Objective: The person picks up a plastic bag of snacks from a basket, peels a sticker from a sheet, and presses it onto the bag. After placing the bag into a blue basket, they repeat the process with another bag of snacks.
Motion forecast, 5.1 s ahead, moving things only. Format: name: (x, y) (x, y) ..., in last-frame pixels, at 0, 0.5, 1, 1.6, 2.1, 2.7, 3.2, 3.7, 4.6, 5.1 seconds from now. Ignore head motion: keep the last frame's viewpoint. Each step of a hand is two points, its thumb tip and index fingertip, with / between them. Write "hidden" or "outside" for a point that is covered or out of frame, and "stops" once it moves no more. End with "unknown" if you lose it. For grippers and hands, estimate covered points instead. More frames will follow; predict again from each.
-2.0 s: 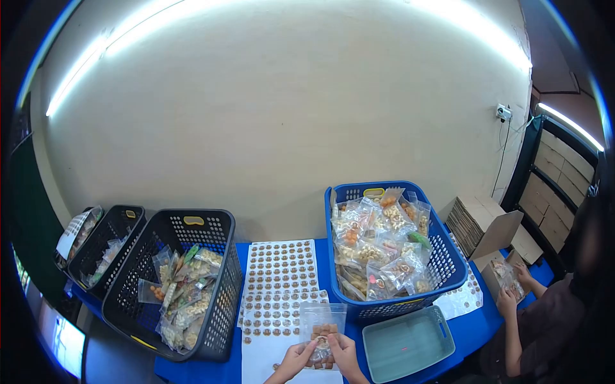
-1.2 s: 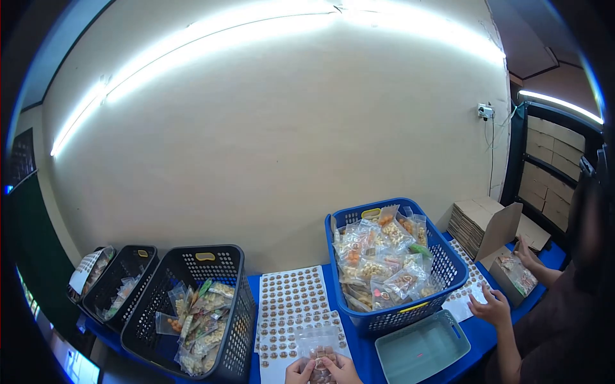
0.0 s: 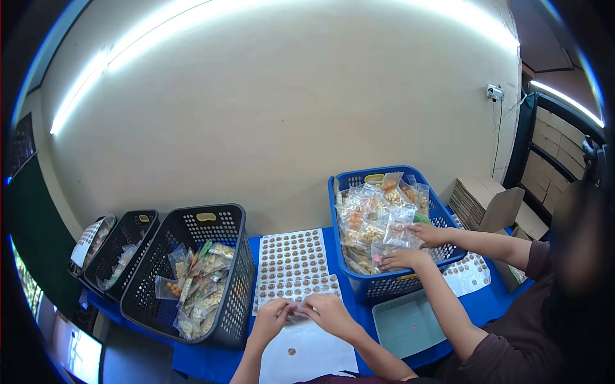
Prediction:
clear bag of brown snacks: (298, 313) (289, 319) (289, 335) (317, 327) (262, 297) (307, 308) (315, 306) (314, 299) (371, 262) (371, 262)
left hand: (292, 306)/(292, 306) (275, 304)/(276, 307) (296, 312)/(300, 314) (315, 314)/(312, 313) (243, 283)/(251, 289) (274, 295)/(301, 290) (310, 306)/(319, 305) (300, 304)/(307, 301) (179, 241)/(184, 241) (221, 311)/(219, 304)
right hand: (301, 312)/(305, 305) (298, 328)/(306, 331) (304, 341)/(306, 321) (323, 313)/(329, 314) (323, 329)/(329, 331) (333, 324)/(328, 328) (333, 322)/(329, 326) (332, 310)/(331, 312) (372, 310)/(373, 317) (364, 316)/(364, 320)

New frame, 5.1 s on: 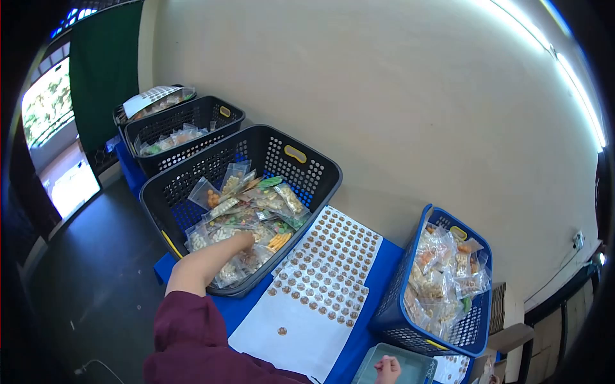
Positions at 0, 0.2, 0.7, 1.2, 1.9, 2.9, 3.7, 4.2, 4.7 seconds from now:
clear bag of cream-colored curled snacks: hidden hidden (249, 234) (373, 256) (346, 325) (249, 246) (252, 249) (254, 249) (256, 252)
small round brown sticker: (272, 292) (272, 292) (272, 292) (272, 292) (272, 292) (272, 292) (272, 292) (272, 292) (277, 313)
left hand: (248, 253)/(249, 244) (250, 262)/(252, 248) (257, 230)/(256, 225) (350, 249)/(355, 241) (348, 334)/(349, 326) (248, 248)/(244, 240) (252, 252)/(249, 243) (256, 252)/(252, 245) (256, 252)/(253, 247)
right hand: (385, 357)/(381, 360) (377, 354)/(374, 353) (373, 362)/(370, 360) (366, 358)/(363, 355) (351, 358)/(349, 355) (267, 314)/(278, 292) (269, 313)/(275, 293) (270, 313)/(276, 291) (280, 315)/(278, 312)

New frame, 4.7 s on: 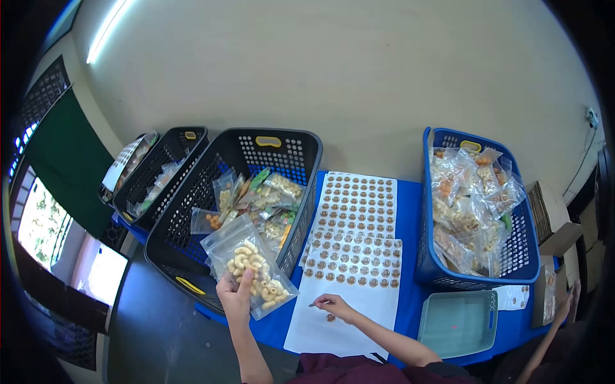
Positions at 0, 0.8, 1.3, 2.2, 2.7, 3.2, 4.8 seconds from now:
clear bag of cream-colored curled snacks: (249, 268) (347, 300) (404, 321) (399, 319) (403, 318) (394, 321) (386, 279)
small round brown sticker: (315, 304) (419, 329) (405, 331) (396, 325) (399, 324) (389, 326) hidden
left hand: (247, 269)/(245, 263) (343, 302)/(345, 300) (399, 323)/(400, 320) (396, 330)/(396, 317) (397, 337)/(398, 317) (389, 337)/(390, 318) (384, 295)/(384, 291)
right hand: (317, 306)/(315, 303) (426, 329)/(428, 319) (415, 334)/(427, 322) (411, 327)/(410, 324) (412, 323)/(409, 324) (396, 328)/(395, 314) (390, 291)/(389, 286)

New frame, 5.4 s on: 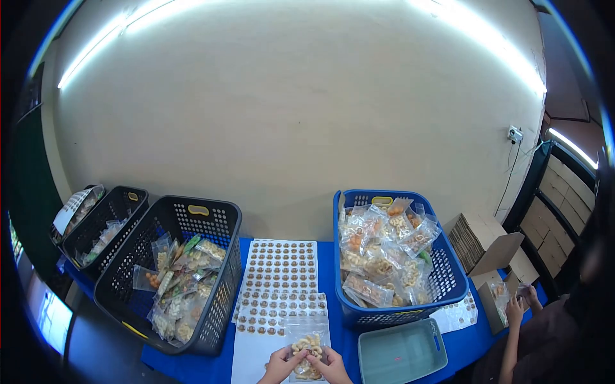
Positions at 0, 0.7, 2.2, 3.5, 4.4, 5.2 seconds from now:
clear bag of cream-colored curled snacks: (307, 349) (336, 358) (339, 370) (274, 363) (252, 376) (244, 370)
small round brown sticker: (308, 353) (337, 363) hidden hidden hidden hidden
left hand: (303, 353)/(305, 350) (334, 370)/(332, 362) (327, 376)/(329, 371) (265, 374)/(267, 367) (251, 383)/(255, 380) (226, 365)/(237, 365)
right hand: (310, 356)/(311, 349) (345, 361)/(341, 358) (344, 377)/(341, 368) (272, 380)/(271, 375) outside/(256, 383) (245, 381)/(250, 374)

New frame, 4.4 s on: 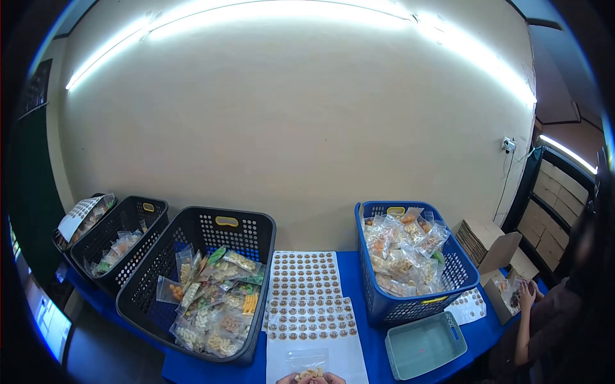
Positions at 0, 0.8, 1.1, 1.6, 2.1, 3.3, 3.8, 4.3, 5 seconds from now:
clear bag of cream-colored curled snacks: (308, 373) (300, 370) (308, 373) (293, 375) (314, 381) (302, 373) (340, 357) (372, 339) (411, 315)
left hand: (308, 380)/(309, 377) (281, 366)/(290, 366) (292, 371)/(294, 374) (290, 361)/(290, 364) (311, 368)/(314, 376) (295, 359)/(298, 363) unknown
right hand: (315, 380)/(314, 378) (301, 380)/(303, 372) (313, 376)/(320, 363) (314, 379)/(317, 381) outside/(345, 367) (314, 382)/(318, 381) unknown

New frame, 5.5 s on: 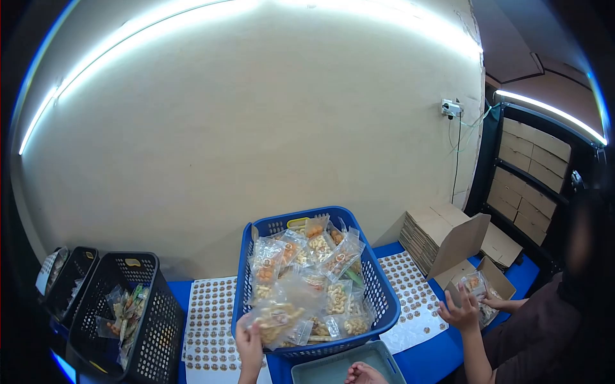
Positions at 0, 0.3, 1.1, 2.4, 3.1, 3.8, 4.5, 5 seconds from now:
clear bag of cream-colored curled snacks: (281, 311) (305, 325) stops
clear bag of cream-colored curled snacks: (136, 368) (136, 368) (136, 368) (143, 372) (157, 368) (97, 345) stops
left hand: (255, 324)/(251, 313) (264, 330)/(241, 311) (94, 330)/(93, 326) (147, 373)/(152, 370) outside (103, 355)/(104, 349) (98, 350)/(97, 344) (99, 353)/(97, 347)
right hand: (364, 366)/(357, 366) (349, 370)/(344, 371) (222, 383)/(219, 383) outside outside outside (190, 379)/(192, 367) (193, 378)/(193, 361)

